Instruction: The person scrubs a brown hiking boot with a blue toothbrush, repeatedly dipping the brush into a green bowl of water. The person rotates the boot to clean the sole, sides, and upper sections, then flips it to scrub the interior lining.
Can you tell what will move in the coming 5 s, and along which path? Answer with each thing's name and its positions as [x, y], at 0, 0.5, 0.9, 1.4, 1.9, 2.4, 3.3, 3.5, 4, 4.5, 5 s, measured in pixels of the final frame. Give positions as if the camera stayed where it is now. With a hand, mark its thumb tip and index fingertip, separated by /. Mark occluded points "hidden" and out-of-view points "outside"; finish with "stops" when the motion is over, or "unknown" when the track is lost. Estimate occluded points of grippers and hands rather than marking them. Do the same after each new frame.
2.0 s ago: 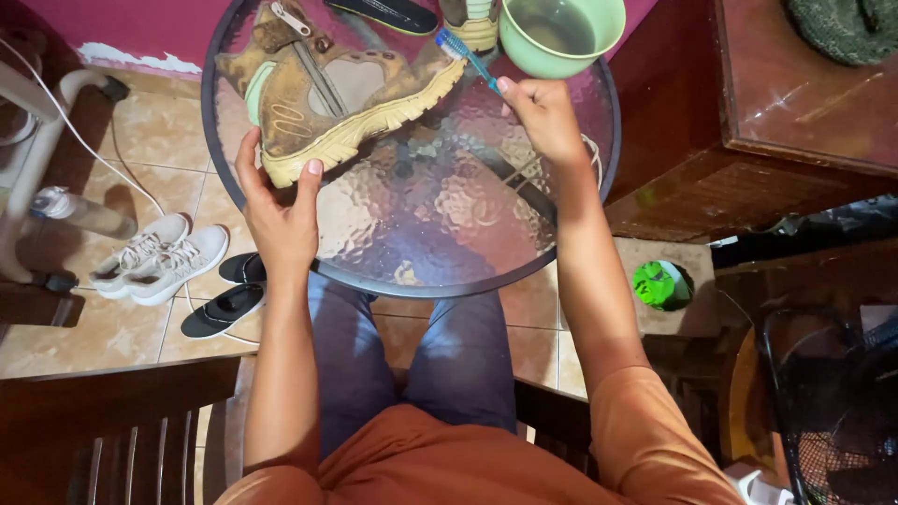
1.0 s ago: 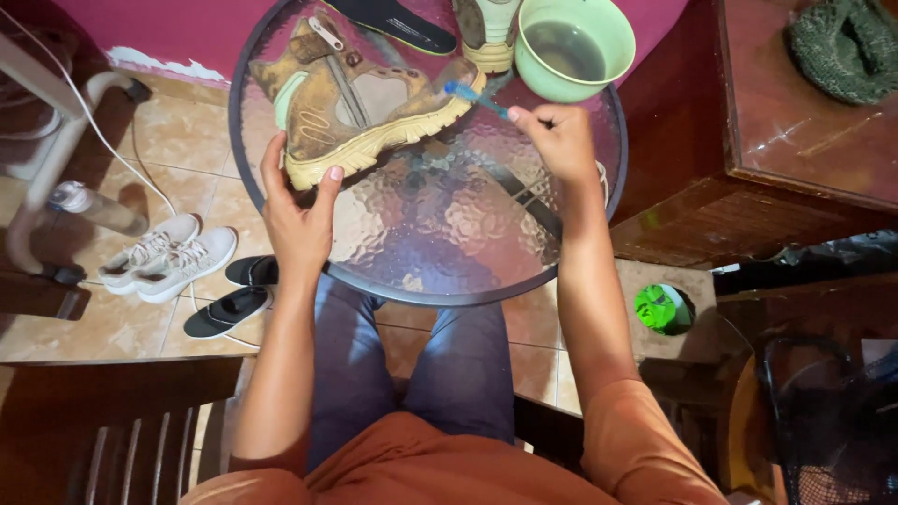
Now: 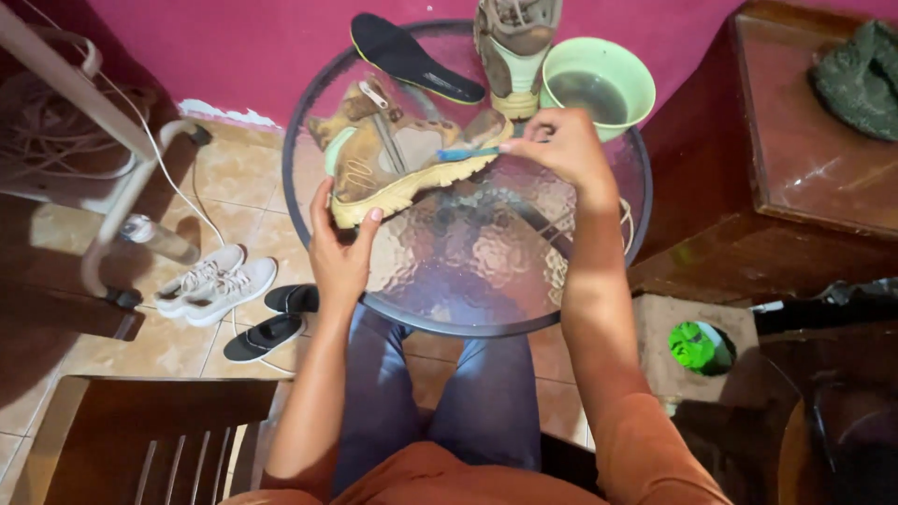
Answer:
brown hiking boot with side zipper: [398, 151] [400, 149] [405, 152] [413, 162] [409, 153] [404, 150] [402, 150] [407, 156] [404, 154] [412, 160] [413, 164]
blue toothbrush: [488, 151] [514, 144] [518, 148] [533, 155] [513, 153] [497, 149] [509, 129] [516, 125] [497, 143] [525, 131] [524, 134]
right hand: [505, 147]/[529, 149] [529, 137]/[556, 123] [533, 140]/[560, 119] [548, 140]/[584, 122] [515, 145]/[546, 124] [502, 140]/[528, 124] [518, 123]/[539, 108] [528, 118]/[545, 107] [507, 137]/[525, 137] [532, 128]/[564, 135] [531, 128]/[559, 139]

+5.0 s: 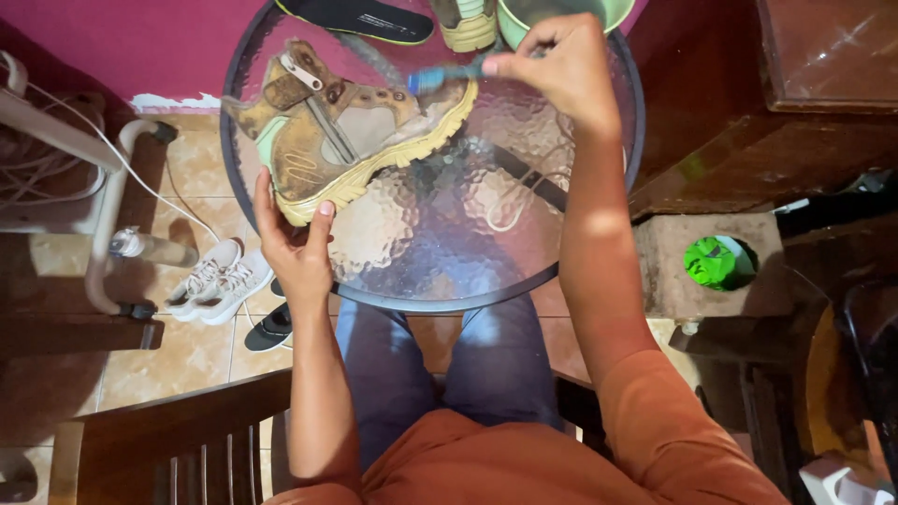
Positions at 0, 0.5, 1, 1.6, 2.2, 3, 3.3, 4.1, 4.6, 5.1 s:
brown hiking boot with side zipper: [349, 133] [353, 133] [348, 135] [352, 136] [349, 137] [348, 138] [348, 138] [336, 131] [331, 127] [351, 139]
blue toothbrush: [471, 70] [481, 78] [480, 86] [468, 98] [481, 95] [475, 94] [478, 112] [493, 60] [495, 22] outside
right hand: [479, 62]/[514, 68] [489, 71]/[523, 76] [488, 80]/[522, 82] [467, 91]/[518, 105] [492, 92]/[527, 92] [483, 93]/[519, 95] [487, 108]/[520, 107] [513, 60]/[558, 81] [522, 29]/[555, 68] [504, 19]/[528, 49]

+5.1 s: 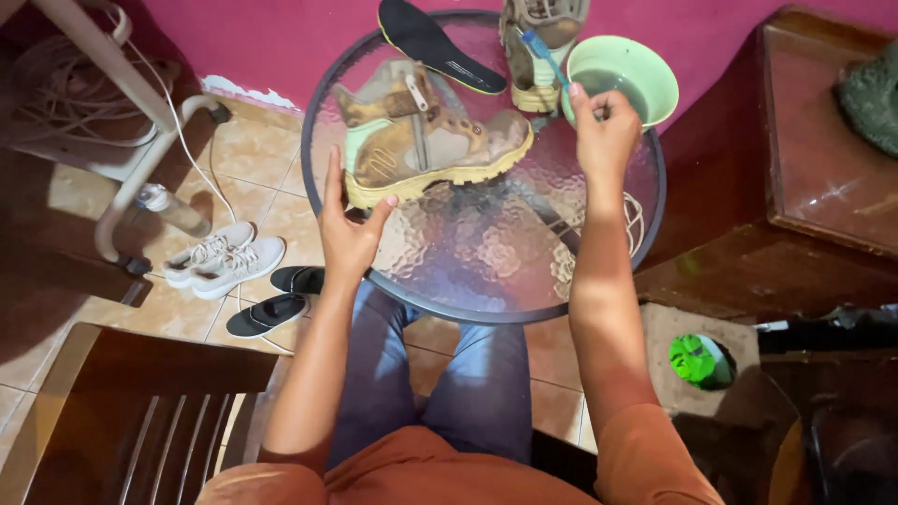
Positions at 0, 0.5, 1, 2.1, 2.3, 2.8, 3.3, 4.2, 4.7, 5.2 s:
brown hiking boot with side zipper: [429, 142] [431, 144] [436, 152] [428, 158] [416, 150] [395, 125] [398, 127] [405, 133] [410, 133] [412, 140]
blue toothbrush: [554, 66] [543, 74] [542, 75] [562, 79] [577, 67] [462, 165] [421, 192] [465, 182] [473, 210] [522, 192]
left hand: [392, 197]/[334, 147] [397, 202]/[329, 151] [403, 214]/[345, 155] [411, 216]/[352, 152] [400, 209]/[334, 150] [367, 172]/[326, 132] [385, 187]/[325, 128] [374, 184]/[322, 132] [388, 183]/[322, 125] [390, 180]/[328, 123]
right hand: [575, 86]/[587, 115] [562, 90]/[577, 116] [562, 88]/[575, 117] [573, 83]/[584, 115] [588, 74]/[589, 101] [479, 199]/[474, 209] [445, 216]/[446, 231] [477, 217]/[469, 227] [492, 228]/[495, 240] [535, 221]/[528, 239]

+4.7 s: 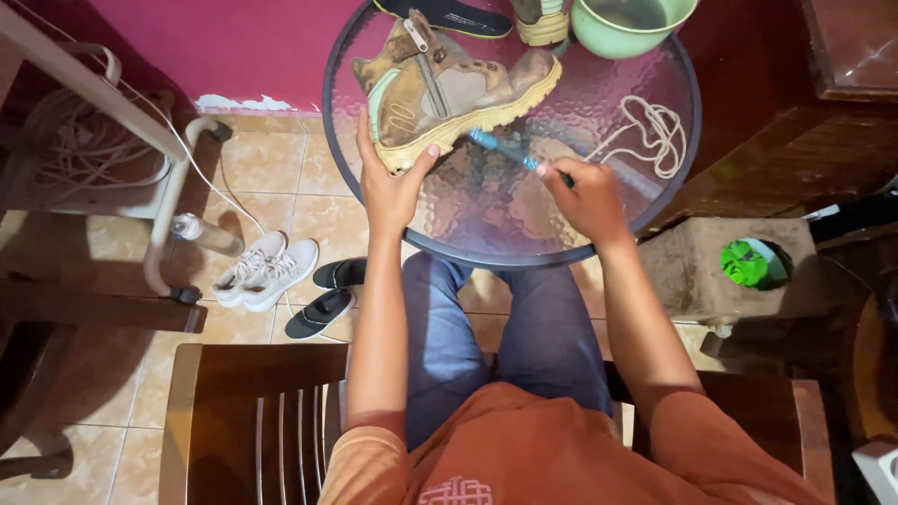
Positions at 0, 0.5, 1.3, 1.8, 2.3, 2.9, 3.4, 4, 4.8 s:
blue toothbrush: [518, 156] [565, 125] [575, 114] [579, 113] [575, 121] [575, 114] [575, 109] [552, 135] [581, 104]
right hand: [540, 170]/[545, 181] [584, 151]/[580, 171] [587, 145]/[587, 167] [591, 145]/[591, 169] [589, 150]/[592, 173] [593, 149]/[590, 167] [587, 142]/[591, 167] [570, 165]/[576, 179] [593, 95]/[616, 98]

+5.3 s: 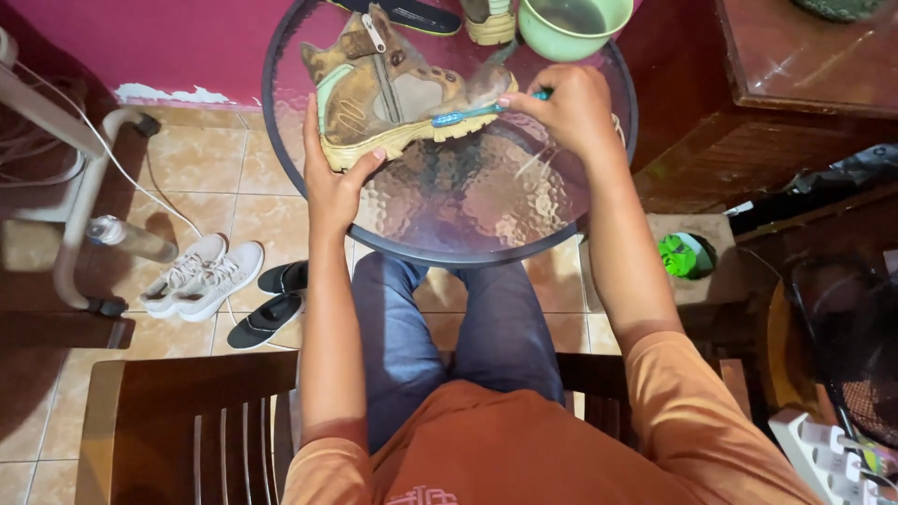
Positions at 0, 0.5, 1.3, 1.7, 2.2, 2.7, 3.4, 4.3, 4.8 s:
blue toothbrush: [488, 109] [456, 117] [483, 106] [429, 124] [427, 139] [416, 78] [427, 89] [445, 49] [438, 62]
left hand: [379, 151]/[312, 95] [380, 153]/[312, 100] [377, 151]/[308, 100] [375, 144]/[306, 103] [376, 141]/[304, 101] [378, 145]/[306, 100] [384, 143]/[305, 92] [399, 152]/[330, 102] [405, 157]/[340, 105]
right hand: [499, 99]/[534, 102] [466, 109]/[497, 109] [498, 96]/[522, 105] [446, 121]/[482, 138] [448, 147]/[482, 163] [444, 97]/[472, 121] [445, 86]/[464, 91] [467, 46]/[476, 69] [453, 58]/[455, 63]

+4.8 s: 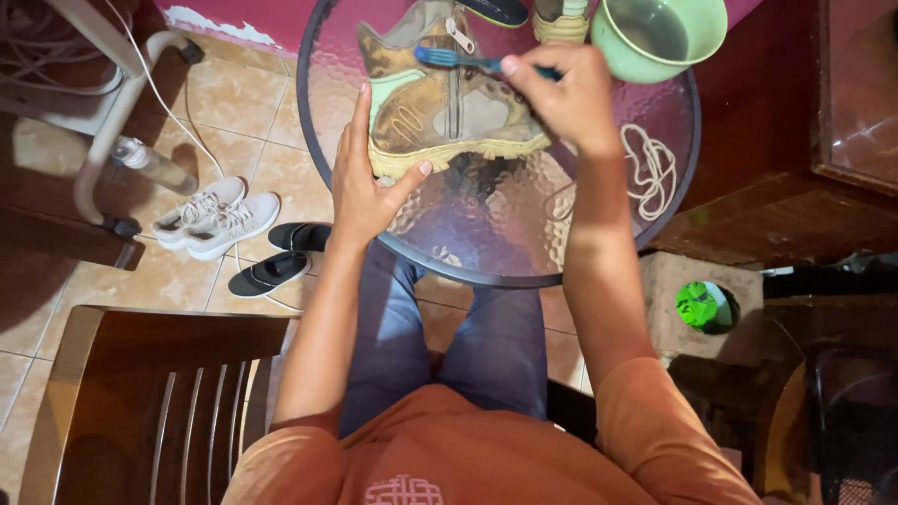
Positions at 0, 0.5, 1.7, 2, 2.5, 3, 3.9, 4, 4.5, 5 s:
brown hiking boot with side zipper: [455, 101] [457, 105] [469, 89] [465, 90] [461, 92] [462, 88] [461, 91] stops
blue toothbrush: [485, 63] [508, 52] [501, 100] [495, 101] [485, 98] [506, 89] [498, 105] [512, 85] [477, 115] [511, 88]
left hand: [427, 161]/[366, 92] [429, 165]/[371, 93] [466, 128]/[447, 95] [449, 116]/[437, 100] [465, 126]/[443, 99] [467, 121]/[436, 97] [454, 122]/[433, 112] [469, 125]/[434, 101] [463, 116]/[430, 108] [472, 120]/[435, 100]
right hand: [503, 62]/[505, 67] [525, 45]/[523, 64] [510, 88]/[535, 97] [503, 92]/[530, 100] [494, 93]/[516, 98] [516, 82]/[539, 92] [507, 99]/[532, 100] [517, 79]/[541, 85] [485, 108]/[514, 115] [515, 81]/[544, 90]

